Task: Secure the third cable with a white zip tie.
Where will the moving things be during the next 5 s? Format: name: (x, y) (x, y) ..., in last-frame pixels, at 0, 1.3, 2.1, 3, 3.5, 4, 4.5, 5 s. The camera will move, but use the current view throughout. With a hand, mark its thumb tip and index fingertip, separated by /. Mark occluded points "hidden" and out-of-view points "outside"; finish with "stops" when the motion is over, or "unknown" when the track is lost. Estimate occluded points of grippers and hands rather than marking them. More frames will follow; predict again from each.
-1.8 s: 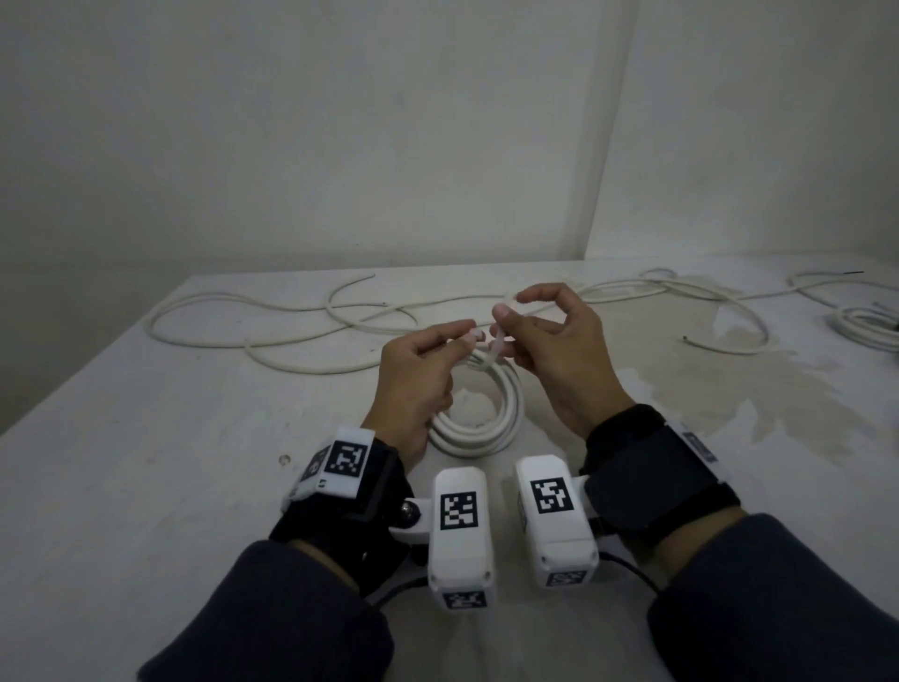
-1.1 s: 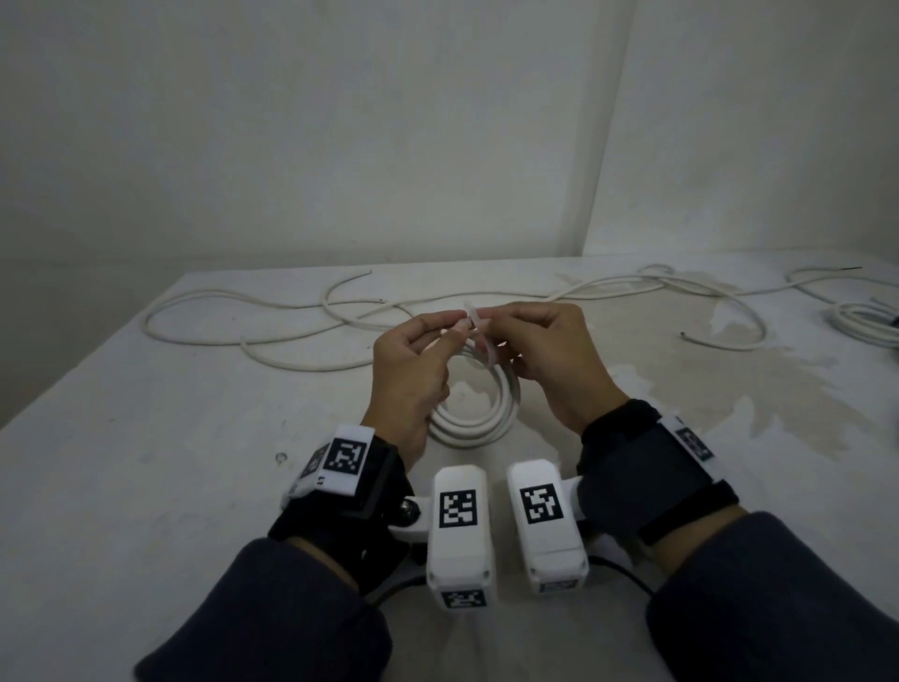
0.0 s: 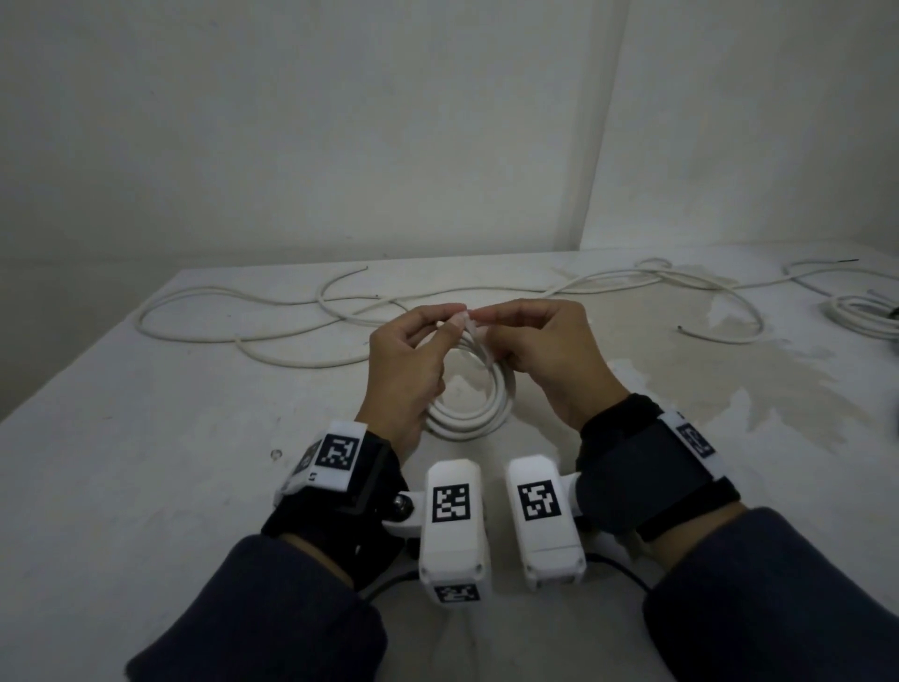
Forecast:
coiled white cable: (468, 391) (466, 390) (475, 395) (477, 397) (496, 422) (505, 422) stops
white zip tie: (469, 329) (462, 334) (472, 329) (475, 335) (518, 346) (533, 339) (530, 336) (534, 344)
left hand: (458, 316)/(464, 310) (452, 314)/(447, 316) (462, 321)/(462, 313) (466, 323)/(470, 317) (505, 351)/(507, 356) (525, 345)/(524, 366) (526, 339)/(522, 369) (533, 354)/(519, 374)
right hand: (481, 334)/(473, 318) (466, 345)/(467, 325) (470, 331)/(480, 320) (467, 313)/(477, 307) (524, 302)/(522, 311) (541, 303)/(536, 311) (539, 300)/(535, 306) (542, 312)/(543, 317)

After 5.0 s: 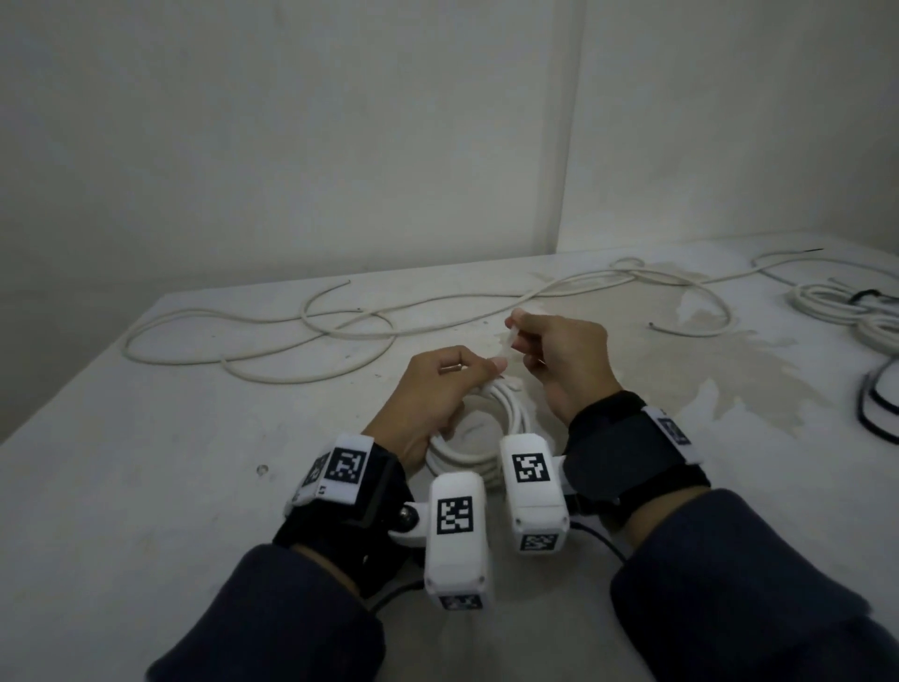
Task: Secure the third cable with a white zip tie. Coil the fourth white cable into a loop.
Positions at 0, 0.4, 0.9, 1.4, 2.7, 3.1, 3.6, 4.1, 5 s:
coiled white cable: (480, 430) (475, 429) (557, 406) (771, 342) hidden (794, 325) stops
white zip tie: (506, 349) (501, 352) (603, 335) hidden hidden hidden hidden hidden hidden
loose white cable: (565, 278) (565, 278) (565, 278) (573, 276) (463, 304) (389, 277) (388, 259) (392, 355) (389, 339)
left hand: (504, 358)/(493, 379) (498, 357)/(497, 376) (584, 332)/(590, 348) (694, 313)/(684, 310) (432, 184)/(452, 215) (383, 125)/(423, 119) (287, 219)/(295, 196) (332, 353)/(305, 316) (341, 334)/(351, 320)
right hand: (513, 318)/(513, 322) (485, 346)/(480, 346) (603, 328)/(594, 344) (827, 326)/(819, 315) (677, 396)/(639, 409) (581, 363)/(555, 357) (568, 312)/(559, 330) (536, 336)/(543, 313) (469, 306)/(468, 307)

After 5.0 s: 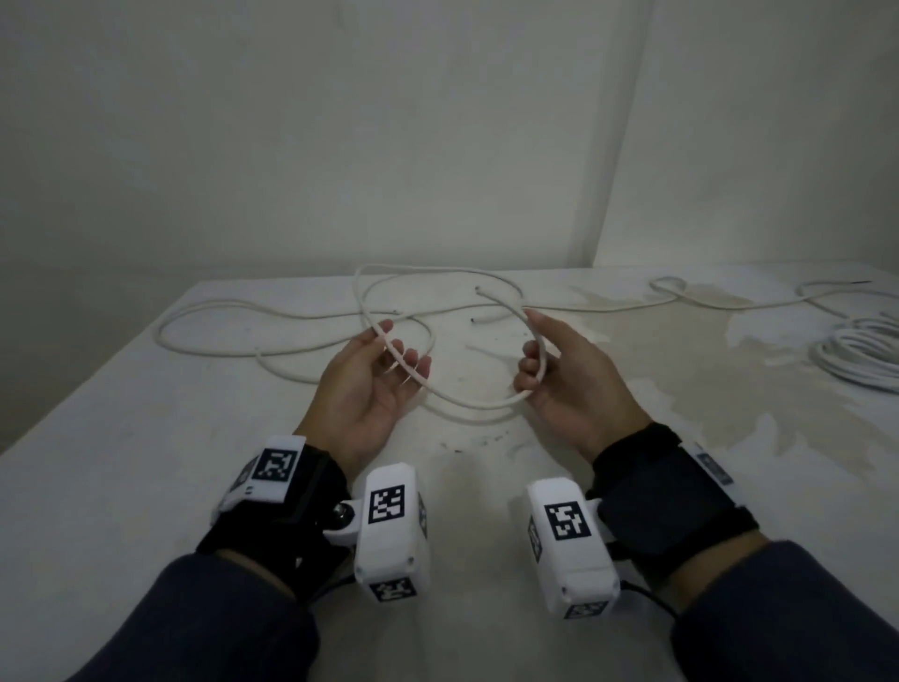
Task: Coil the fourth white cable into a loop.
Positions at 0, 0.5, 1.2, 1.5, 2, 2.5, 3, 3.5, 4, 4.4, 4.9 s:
loose white cable: (428, 345) (440, 354) (448, 353) (451, 357) (451, 356) (454, 354) (457, 357) (452, 346) (453, 331) (451, 340) (473, 339)
left hand: (387, 337)/(398, 323) (463, 356)/(461, 358) (439, 351)/(447, 346) (440, 351)/(445, 349) (467, 386)/(466, 368) (447, 348)/(471, 364) (468, 382)/(486, 364) (456, 369)/(465, 344) (460, 356)/(478, 352) (419, 343)/(436, 348) (458, 343)/(486, 354)
right hand: (525, 318)/(520, 318) (476, 366)/(488, 356) (498, 342)/(502, 342) (497, 334)/(497, 335) (512, 318)/(494, 325) (512, 337)/(503, 344) (505, 339)/(496, 341) (463, 384)/(465, 315) (498, 336)/(504, 308) (502, 324)/(475, 324) (473, 352)/(484, 359)

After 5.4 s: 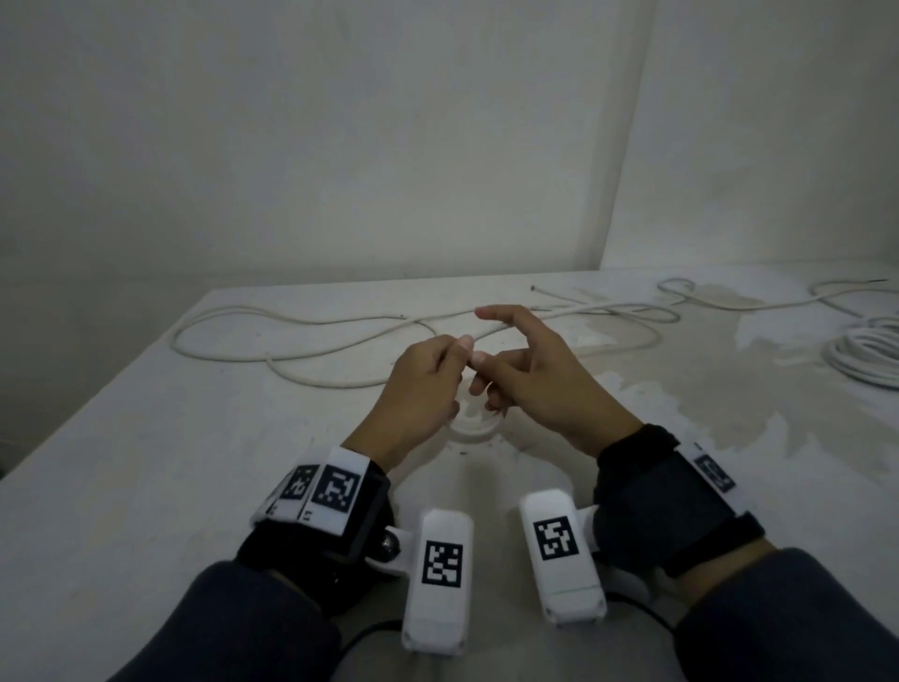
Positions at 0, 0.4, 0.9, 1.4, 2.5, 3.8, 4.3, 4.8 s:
loose white cable: (486, 373) (484, 372) (483, 360) (518, 332) (495, 340) (482, 351) (468, 262) (534, 267)
left hand: (467, 333)/(477, 371) (468, 331)/(479, 365) (455, 318)/(480, 341) (460, 325)/(499, 381) (452, 319)/(461, 304) (458, 306)/(484, 312) (471, 199)/(466, 217) (516, 211)/(510, 222)
right hand: (466, 357)/(470, 311) (478, 370)/(489, 331) (489, 339)/(476, 359) (544, 277)/(535, 310) (538, 297)/(531, 306) (464, 338)/(467, 280) (473, 244)/(473, 247) (575, 207)/(548, 244)

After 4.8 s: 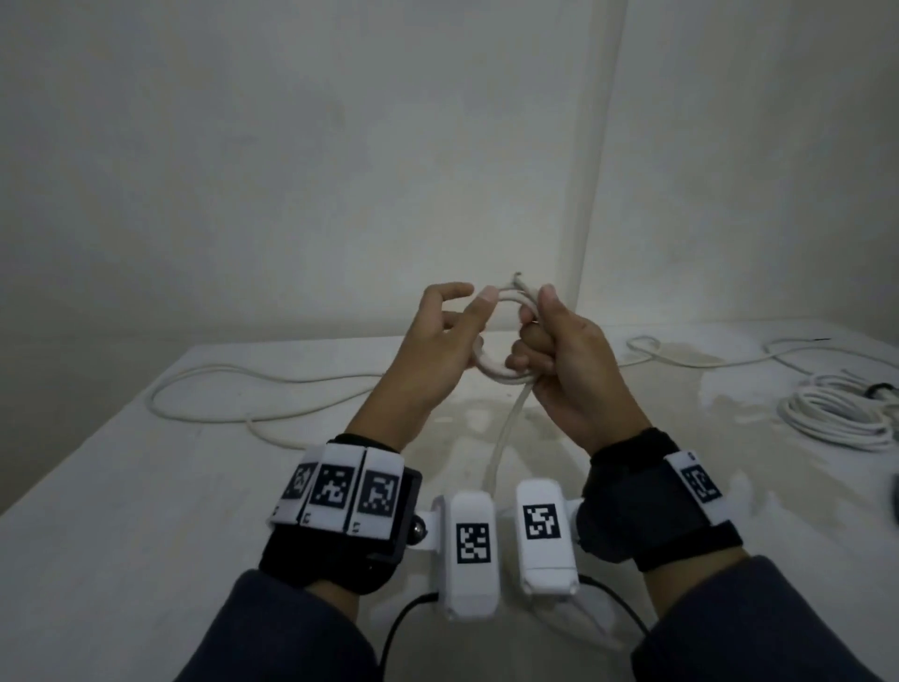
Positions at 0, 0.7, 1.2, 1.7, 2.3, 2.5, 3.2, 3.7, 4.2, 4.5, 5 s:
loose white cable: (507, 337) (560, 351) (501, 378) (493, 388) (529, 379) (507, 390) (485, 410) (489, 412) (479, 422) stops
left hand: (489, 289)/(484, 296) (477, 368)/(508, 354) (455, 341)/(474, 355) (459, 350)/(479, 356) (458, 353)/(476, 363) (453, 344)/(466, 343) (472, 362)/(499, 352) (476, 366)/(482, 365) (476, 373)/(486, 371) (470, 367)/(466, 372) (477, 360)/(472, 368)
right hand: (542, 285)/(519, 318) (610, 335)/(589, 345) (539, 345)/(533, 364) (526, 348)/(524, 364) (571, 352)/(568, 363) (539, 351)/(552, 372) (496, 363)/(510, 377) (498, 368)/(507, 375) (486, 376)/(493, 369) (510, 350)/(495, 363) (496, 362)/(477, 366)

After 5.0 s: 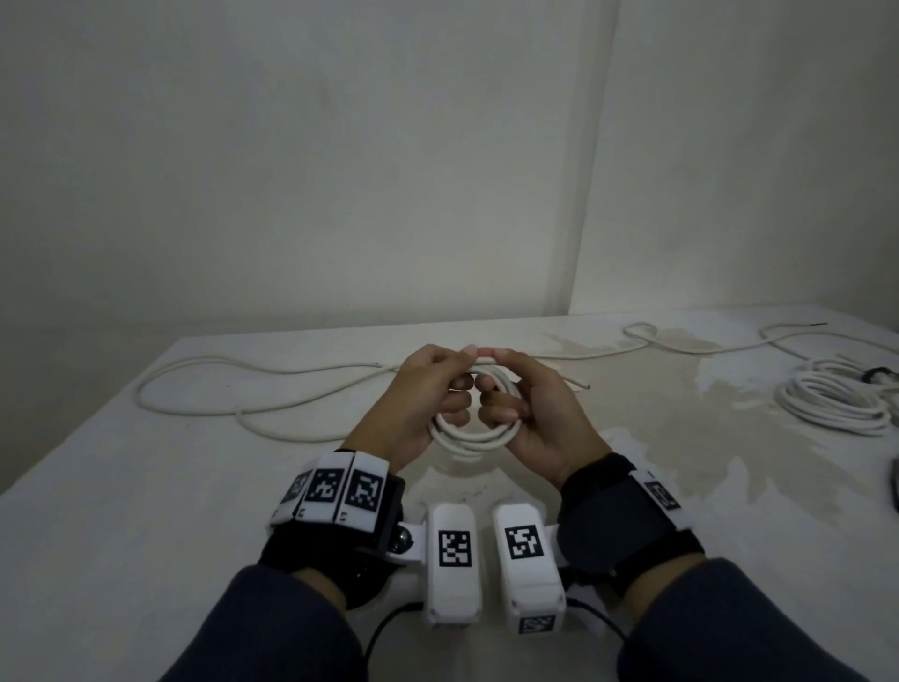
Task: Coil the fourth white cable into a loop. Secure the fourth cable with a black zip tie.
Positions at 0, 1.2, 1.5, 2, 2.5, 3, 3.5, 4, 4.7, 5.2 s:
loose white cable: (475, 408) (433, 403) (439, 397) (443, 391) (447, 389) (496, 408) (483, 419) (475, 452) (555, 478) (551, 477)
black zip tie: outside outside outside outside outside outside outside outside outside (882, 502)
left hand: (471, 347)/(467, 356) (436, 346)/(410, 360) (434, 338)/(411, 354) (428, 336)/(408, 355) (421, 335)/(409, 356) (460, 385)/(475, 388) (465, 369)/(480, 377) (467, 391)/(466, 407) (552, 415)/(544, 439) (547, 415)/(535, 436)
right hand: (491, 350)/(472, 354) (486, 366)/(480, 356) (472, 387)/(469, 378) (479, 383)/(481, 389) (462, 390)/(482, 378) (504, 380)/(513, 373) (483, 392)/(488, 384) (479, 424)/(487, 414) (851, 486)/(874, 473) (858, 457)/(872, 468)

